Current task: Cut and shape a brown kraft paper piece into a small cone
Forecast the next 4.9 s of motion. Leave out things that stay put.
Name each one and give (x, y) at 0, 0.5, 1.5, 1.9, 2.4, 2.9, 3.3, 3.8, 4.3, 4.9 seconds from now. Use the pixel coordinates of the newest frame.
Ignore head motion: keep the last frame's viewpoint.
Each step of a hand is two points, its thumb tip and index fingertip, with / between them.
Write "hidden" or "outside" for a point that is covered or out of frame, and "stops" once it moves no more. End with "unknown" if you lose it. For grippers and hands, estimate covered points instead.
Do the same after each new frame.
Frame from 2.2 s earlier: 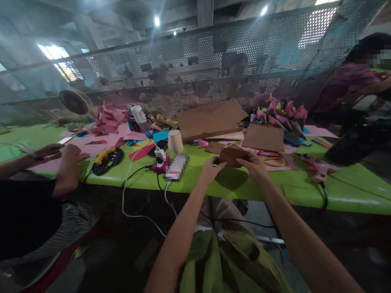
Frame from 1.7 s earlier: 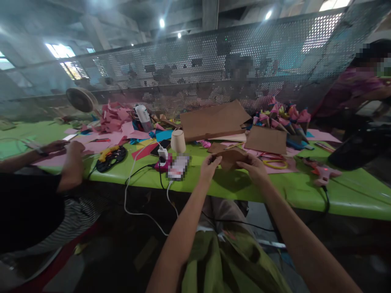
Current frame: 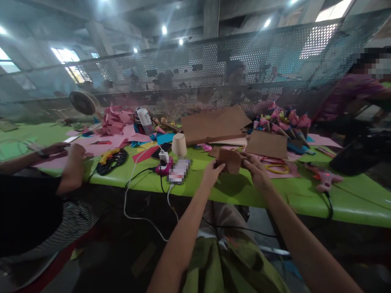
small brown kraft paper piece: (230, 161) (237, 170) (234, 161) (236, 160) (236, 163) stops
left hand: (227, 165)/(226, 162) (230, 163)/(230, 166) (232, 164)/(234, 161) (237, 169)/(238, 162) (237, 169)/(238, 165) (228, 166)/(230, 162) (228, 166)/(231, 161) (227, 166)/(229, 162) (232, 168)/(232, 162) (234, 171)/(234, 160)
right hand: (241, 164)/(238, 155) (240, 169)/(240, 167) (235, 165)/(237, 167) (238, 162)/(240, 164) (237, 166)/(244, 171) (233, 170)/(235, 157) (232, 168)/(234, 161) (231, 169)/(231, 161) (230, 170)/(231, 170) (231, 171)/(231, 163)

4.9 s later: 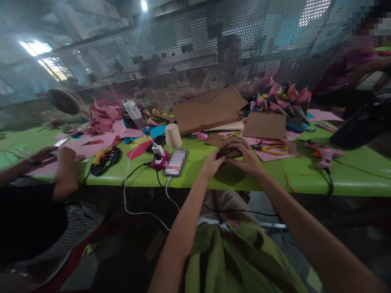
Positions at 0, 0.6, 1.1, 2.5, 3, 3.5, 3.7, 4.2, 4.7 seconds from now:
left hand: (230, 158)/(230, 146) (219, 150)/(219, 148) (216, 148)/(214, 144) (231, 156)/(231, 147) (232, 155)/(238, 146) (228, 158)/(235, 148) (229, 155)/(232, 145) (223, 154)/(228, 148) (226, 151)/(231, 153)
right hand: (227, 158)/(227, 150) (233, 151)/(236, 153) (230, 162)/(227, 151) (233, 152)/(235, 154) (236, 152)/(235, 153) (238, 147)/(237, 152) (236, 148)/(237, 150) (236, 148)/(239, 153) (234, 149)/(235, 154)

